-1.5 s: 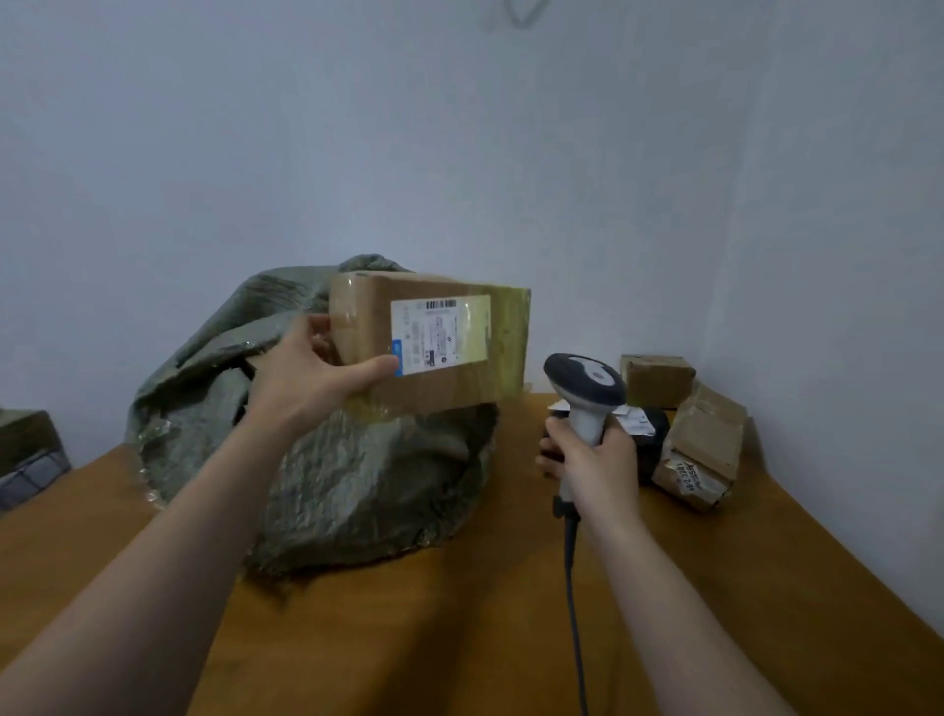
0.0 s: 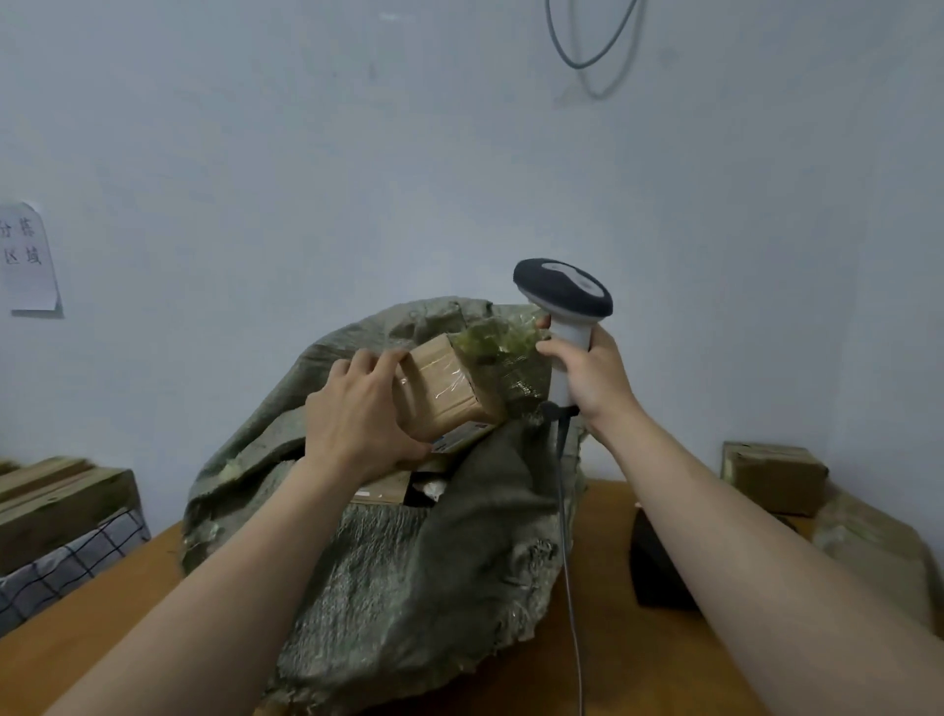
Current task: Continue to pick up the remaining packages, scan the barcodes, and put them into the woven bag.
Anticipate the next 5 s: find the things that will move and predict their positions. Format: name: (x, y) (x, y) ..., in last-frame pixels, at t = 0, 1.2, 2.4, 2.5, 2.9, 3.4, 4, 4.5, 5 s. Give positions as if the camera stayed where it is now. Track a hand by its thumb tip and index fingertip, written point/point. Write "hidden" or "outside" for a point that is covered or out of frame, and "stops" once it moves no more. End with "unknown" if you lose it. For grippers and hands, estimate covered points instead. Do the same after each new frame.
handheld barcode scanner: (565, 317) (562, 435) (662, 526) (722, 547) (802, 600) (798, 600) (821, 661) outside outside
cardboard box with yellow tape: (435, 391) (460, 416) (446, 473) stops
white padded envelope: (695, 523) (695, 523) (695, 523) (695, 523) (695, 523) (798, 519) (776, 604) outside outside
green woven sack: (391, 502) (370, 521) (371, 504) stops
left hand: (439, 450)/(403, 346) (489, 434)/(441, 375) (600, 506)/(597, 491) (653, 519)/(654, 502) (709, 555)/(702, 525) (717, 550)/(721, 530) (646, 548)/(659, 520) (573, 667)/(574, 594) (541, 680)/(554, 628)
right hand: (537, 340)/(539, 328) (541, 449)/(545, 439) (633, 538)/(638, 531) (686, 554)/(692, 543) (770, 601)/(780, 583) (769, 602)/(767, 578) (774, 678)/(764, 632) outside outside

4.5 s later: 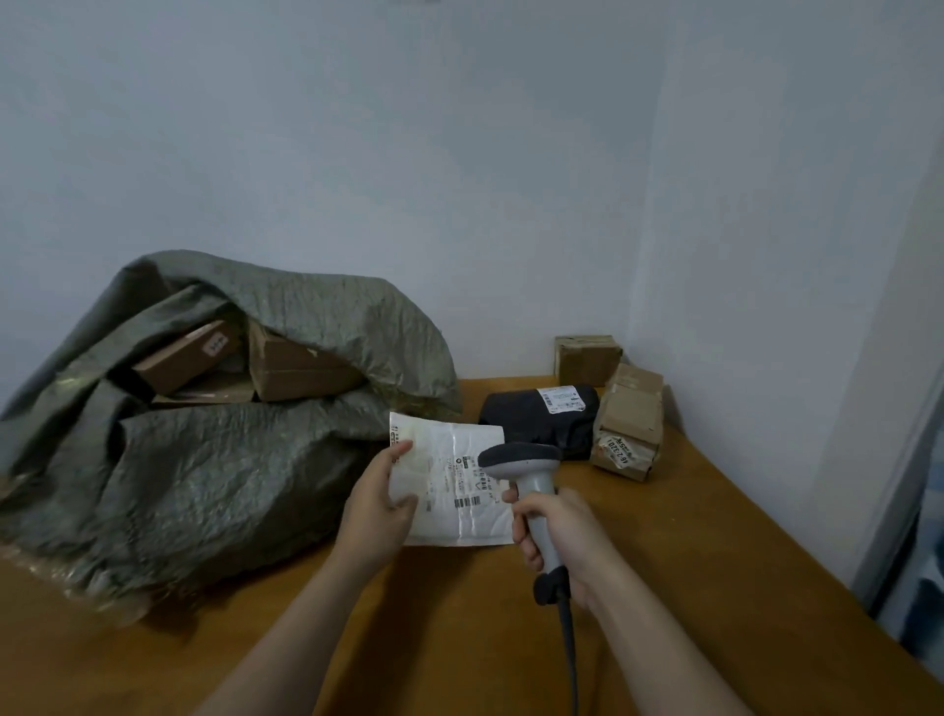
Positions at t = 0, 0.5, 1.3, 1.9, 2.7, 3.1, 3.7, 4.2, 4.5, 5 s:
handheld barcode scanner: (531, 492) (501, 508) (483, 498) (378, 419) (338, 335) (299, 320) (269, 350) (301, 362) (334, 365) (454, 388)
white padded envelope: (450, 481) (425, 486) (388, 476) (286, 404) (265, 363) (219, 320) (207, 359) (255, 363) (246, 393) (222, 380)
green woven sack: (221, 428) (221, 428) (221, 428) (221, 428) (266, 443) (268, 450) (261, 440) (241, 440) stops
left hand: (412, 494)/(411, 443) (386, 507)/(392, 466) (346, 498)/(348, 453) (220, 408)/(206, 378) (240, 440)/(225, 413) (220, 462)/(240, 462) (212, 423)/(221, 422) (258, 393)/(236, 382) (233, 373)/(195, 408) (343, 353)/(316, 338)
right hand: (513, 509)/(504, 508) (484, 533)/(488, 542) (465, 529)/(457, 535) (354, 446)/(360, 435) (314, 364)/(320, 344) (277, 344)/(270, 327) (251, 370)/(263, 376) (293, 388)/(276, 372) (320, 396)/(298, 369) (431, 404)/(428, 390)

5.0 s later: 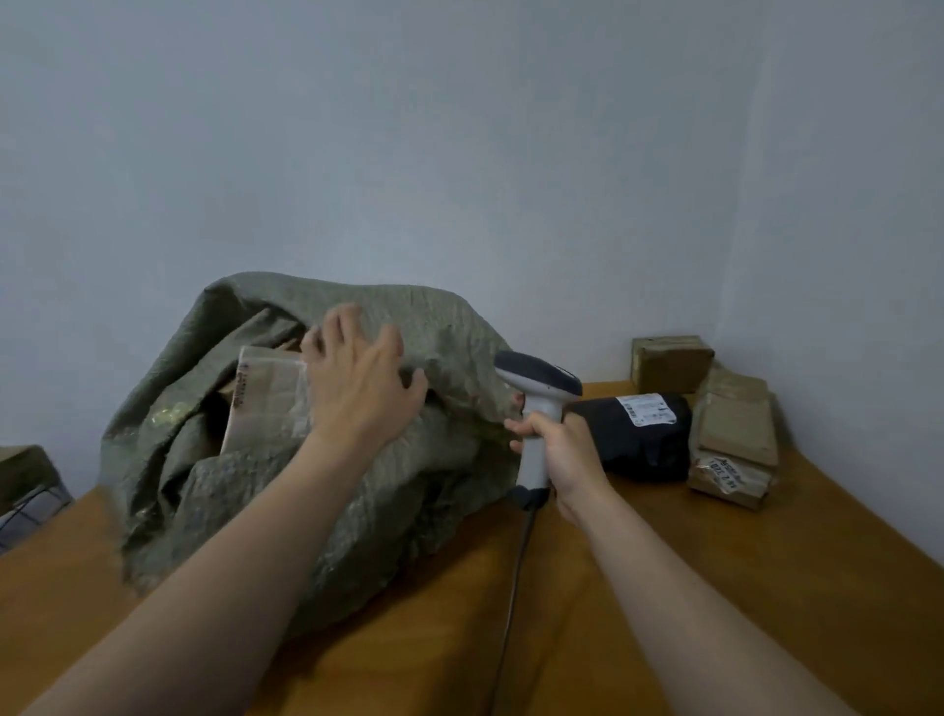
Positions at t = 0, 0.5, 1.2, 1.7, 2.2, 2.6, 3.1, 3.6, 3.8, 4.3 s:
handheld barcode scanner: (540, 407) (671, 463) (689, 476) (703, 521) (713, 535) (696, 512) (626, 515) (618, 518) (617, 519) (624, 511)
black plastic mailer package: (631, 435) (620, 431) (606, 467) (611, 551) (607, 564) (584, 539) (541, 487) (532, 486) (532, 481) (520, 469)
left hand: (420, 371)/(392, 356) (610, 426)/(582, 411) (607, 507)/(590, 516) (632, 520)/(607, 537) (629, 516)/(550, 504) (566, 508)/(558, 423) (528, 492)/(523, 430) (520, 491)/(508, 429) (520, 487)/(507, 425) (508, 433)/(517, 401)
right hand: (515, 425)/(510, 409) (647, 470)/(648, 451) (665, 487)/(661, 461) (686, 545)/(668, 530) (703, 560)/(676, 559) (679, 543)/(653, 516) (596, 536)/(599, 554) (588, 546)/(605, 564) (588, 546)/(605, 566) (599, 536)/(607, 548)

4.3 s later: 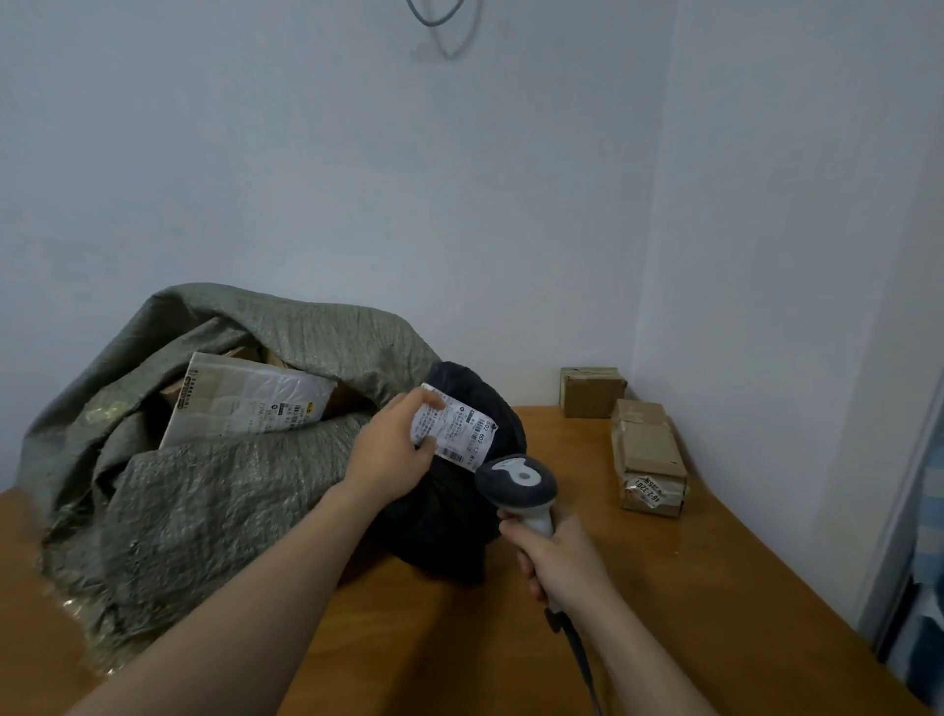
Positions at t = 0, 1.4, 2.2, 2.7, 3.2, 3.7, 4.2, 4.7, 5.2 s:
handheld barcode scanner: (522, 502) (497, 512) (508, 508) (461, 454) (428, 432) (406, 398) (364, 360) (343, 367) (337, 371)
black plastic mailer package: (444, 472) (410, 491) (414, 488) (365, 444) (350, 476) (326, 459) (315, 378) (322, 386) (294, 352)
green woven sack: (230, 466) (230, 466) (230, 466) (230, 466) (248, 472) (257, 471) (259, 444) (245, 446) (245, 446)
left hand: (433, 438)/(442, 409) (406, 432)/(449, 418) (413, 425)/(454, 410) (326, 381)/(335, 350) (313, 360)/(278, 385) (297, 273)/(309, 250) (295, 251)/(307, 221) (304, 377)/(303, 343) (264, 336)/(273, 326)
right hand: (500, 522)/(507, 534) (482, 543)/(502, 561) (489, 535)/(507, 554) (428, 466)/(419, 448) (403, 443)/(387, 427) (383, 402)/(358, 383) (334, 355)/(336, 347) (322, 371)/(320, 348) (311, 379)/(322, 371)

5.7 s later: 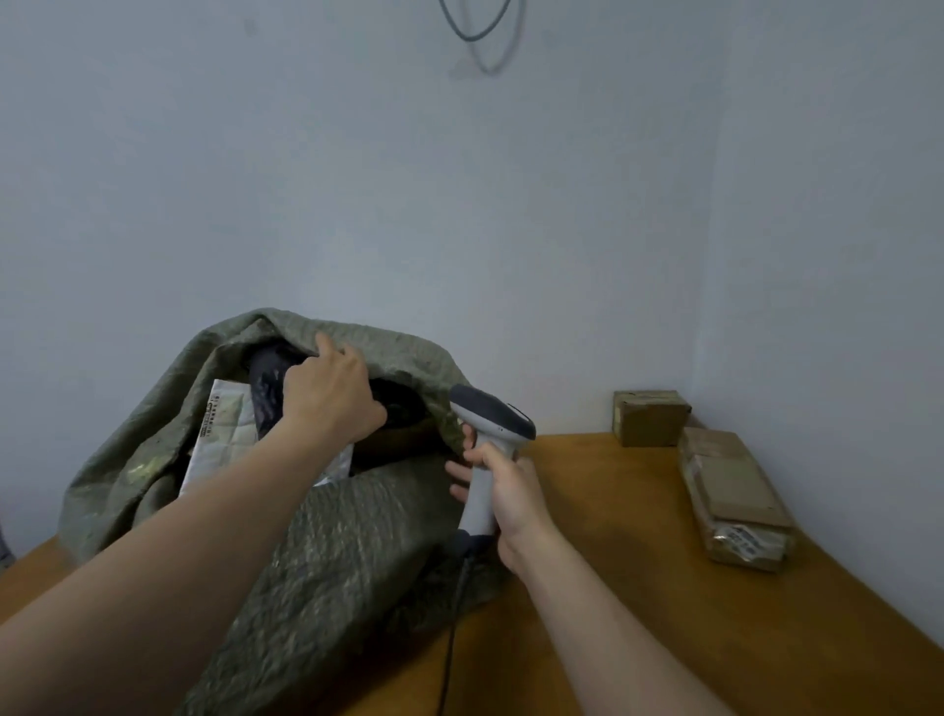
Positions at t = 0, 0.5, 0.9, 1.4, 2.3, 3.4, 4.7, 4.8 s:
handheld barcode scanner: (490, 446) (667, 489) (789, 504) (800, 522) (719, 611) (717, 644) (722, 550) (745, 547)
long brown cardboard box: (733, 496) (733, 496) (733, 496) (726, 489) (622, 561) (605, 518) (615, 519) (628, 515)
left hand: (370, 399)/(338, 364) (570, 431)/(555, 401) (682, 493)/(670, 443) (725, 548)/(715, 475) (629, 568)/(586, 534) (586, 633)/(557, 556) (635, 452)/(592, 446) (616, 428)/(618, 447)
right hand: (465, 460)/(465, 447) (637, 493)/(635, 486) (758, 502)/(768, 502) (771, 519)/(771, 520) (687, 614)/(674, 586) (679, 656)/(670, 623) (698, 546)/(685, 530) (719, 542)/(703, 525)

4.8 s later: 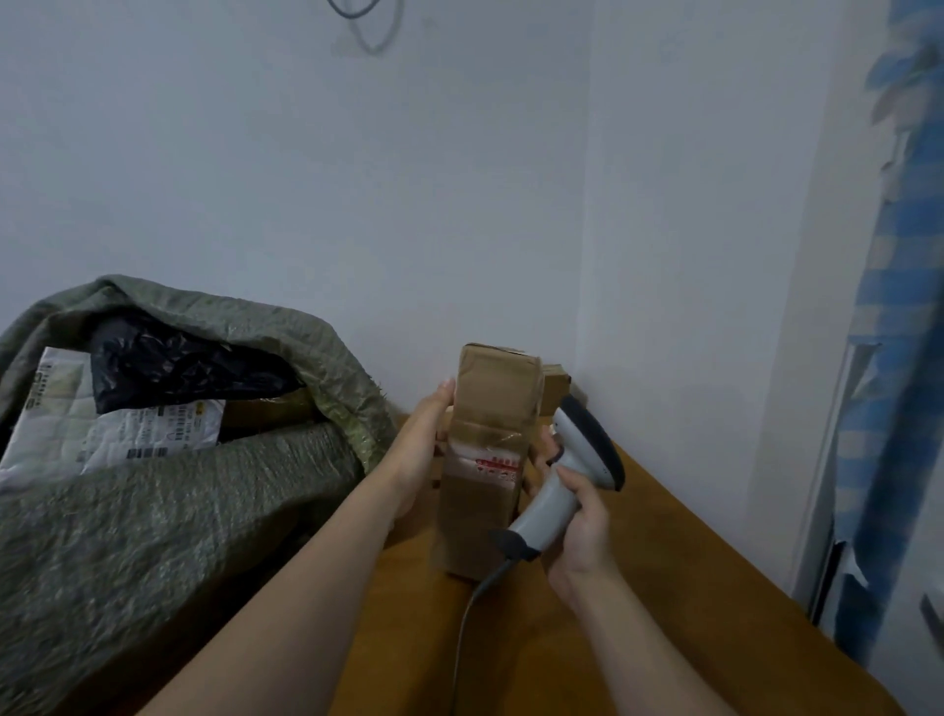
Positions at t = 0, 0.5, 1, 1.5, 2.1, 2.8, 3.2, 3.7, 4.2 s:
handheld barcode scanner: (569, 472) (582, 474) (567, 521) (617, 532) (671, 551) (564, 529) (555, 543) stops
long brown cardboard box: (485, 461) (477, 479) (430, 555) (478, 560) (538, 516) (481, 466) stops
left hand: (455, 372)/(471, 397) (467, 422)/(450, 447) (426, 553)/(417, 511) (440, 584)/(441, 538) (554, 589)/(548, 498) (493, 514)/(483, 441) (499, 522)/(475, 451) (492, 525)/(471, 452) (488, 529)/(468, 453)
right hand: (547, 469)/(541, 459) (558, 472)/(541, 437) (538, 525)/(511, 493) (596, 524)/(579, 499) (649, 534)/(632, 505) (527, 545)/(523, 524) (517, 566)/(518, 562) (510, 561)/(513, 555) (511, 556)/(514, 549)

